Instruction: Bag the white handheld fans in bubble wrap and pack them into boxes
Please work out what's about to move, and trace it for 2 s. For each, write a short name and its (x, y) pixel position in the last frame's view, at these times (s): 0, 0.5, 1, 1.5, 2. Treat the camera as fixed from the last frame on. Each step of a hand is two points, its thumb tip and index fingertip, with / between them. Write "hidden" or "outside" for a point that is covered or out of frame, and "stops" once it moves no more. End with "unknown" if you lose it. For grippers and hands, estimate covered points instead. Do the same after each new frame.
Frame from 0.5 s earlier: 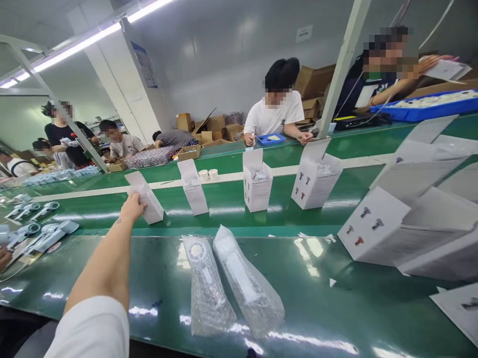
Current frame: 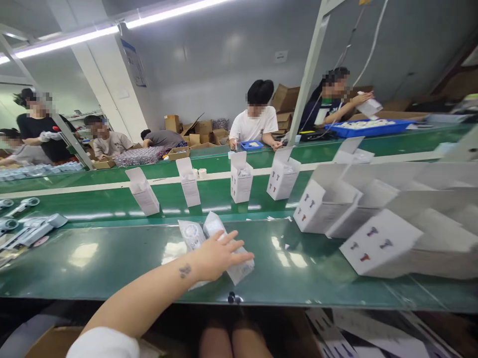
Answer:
bubble-wrapped handheld fan: (230, 252) (220, 210) (207, 199) (225, 211) (252, 222)
white product box: hidden (363, 252) (245, 244) (262, 248) (249, 246)
left hand: (222, 260)/(248, 252) (215, 198)/(205, 186) (190, 184)/(184, 183) (209, 197)/(198, 199) (242, 226)/(227, 213)

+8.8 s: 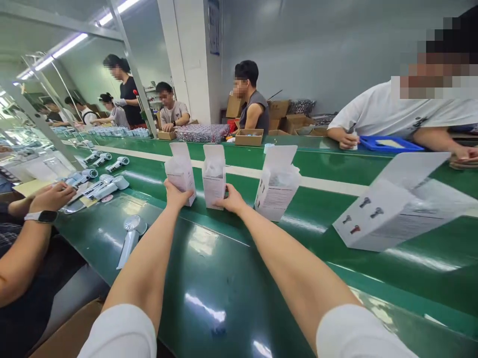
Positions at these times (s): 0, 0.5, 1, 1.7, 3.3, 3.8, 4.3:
white product box: (181, 177) (184, 166) (175, 189) stops
white handheld fan: (131, 240) (131, 240) (132, 232) outside outside outside outside
left hand: (191, 191)/(172, 179) (194, 186)/(173, 173) (141, 241)/(127, 235) outside unknown
right hand: (213, 204)/(222, 185) (214, 201)/(227, 182) (216, 284)/(221, 293) outside outside outside unknown

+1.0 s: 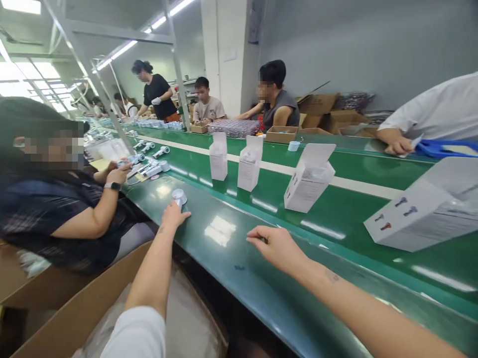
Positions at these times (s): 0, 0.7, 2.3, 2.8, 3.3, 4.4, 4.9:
white handheld fan: (178, 202) (199, 341) (207, 341) (205, 334) outside hidden hidden
left hand: (187, 207)/(177, 202) (176, 338)/(179, 347) unknown
right hand: (247, 238)/(250, 245) (193, 338)/(189, 337) outside outside outside (270, 317)/(270, 310) (215, 328)/(211, 312)

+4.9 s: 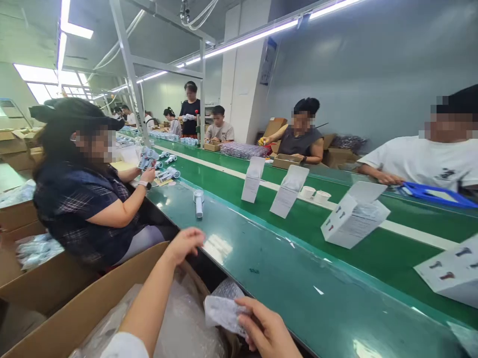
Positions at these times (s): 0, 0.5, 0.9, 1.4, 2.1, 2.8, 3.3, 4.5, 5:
white handheld fan: (199, 203) (238, 216) (353, 357) hidden outside hidden hidden hidden hidden
bubble wrap bag: (226, 312) (316, 297) (299, 331) (321, 344) outside outside outside hidden hidden
left hand: (203, 236)/(201, 236) (233, 226)/(232, 234) (291, 329)/(290, 308) (287, 322)/(283, 315) outside unknown
right hand: (239, 311)/(231, 302) (293, 285)/(286, 266) (326, 320)/(306, 308) outside outside unknown

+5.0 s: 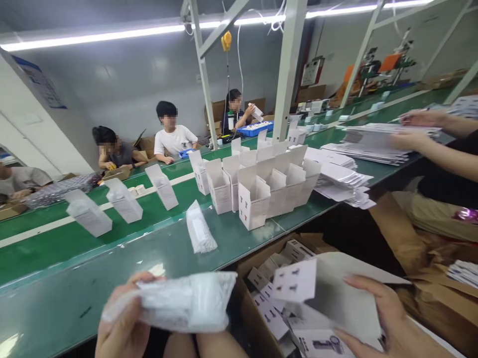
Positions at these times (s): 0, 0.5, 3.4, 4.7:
white handheld fan: (199, 229) (199, 229) (189, 223) (127, 234)
bubble wrap bag: (199, 229) (199, 229) (189, 223) (127, 234)
white handheld fan: (179, 302) (79, 266) hidden hidden
bubble wrap bag: (176, 302) (79, 266) hidden hidden
white product box: (329, 303) (147, 272) (101, 210) (101, 210)
white product box: hidden hidden outside (183, 252)
left hand: (135, 297)/(140, 292) (46, 274)/(48, 271) (184, 230)/(193, 222) (95, 219)/(96, 219)
right hand: (330, 320)/(330, 276) (146, 276)/(135, 239) outside (147, 273)/(145, 227)

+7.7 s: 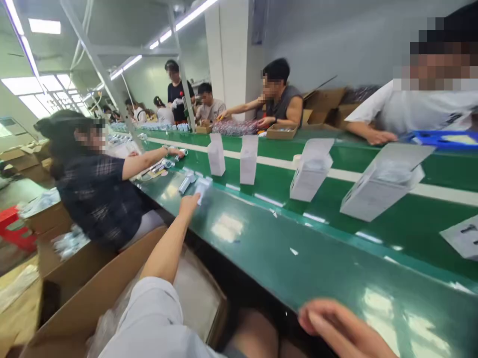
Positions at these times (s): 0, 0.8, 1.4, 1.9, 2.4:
white handheld fan: (200, 190) (233, 338) (202, 347) (215, 357) (213, 357)
bubble wrap bag: hidden hidden (170, 308) (173, 300) (158, 329)
left hand: (201, 198)/(200, 206) (209, 312)/(205, 315) (176, 312)/(182, 312) (182, 341)/(190, 335) (188, 356)/(195, 351)
right hand: (295, 294)/(288, 293) (228, 334)/(227, 314) (194, 354)/(191, 321) (205, 343)/(206, 312) (207, 336)/(208, 332)

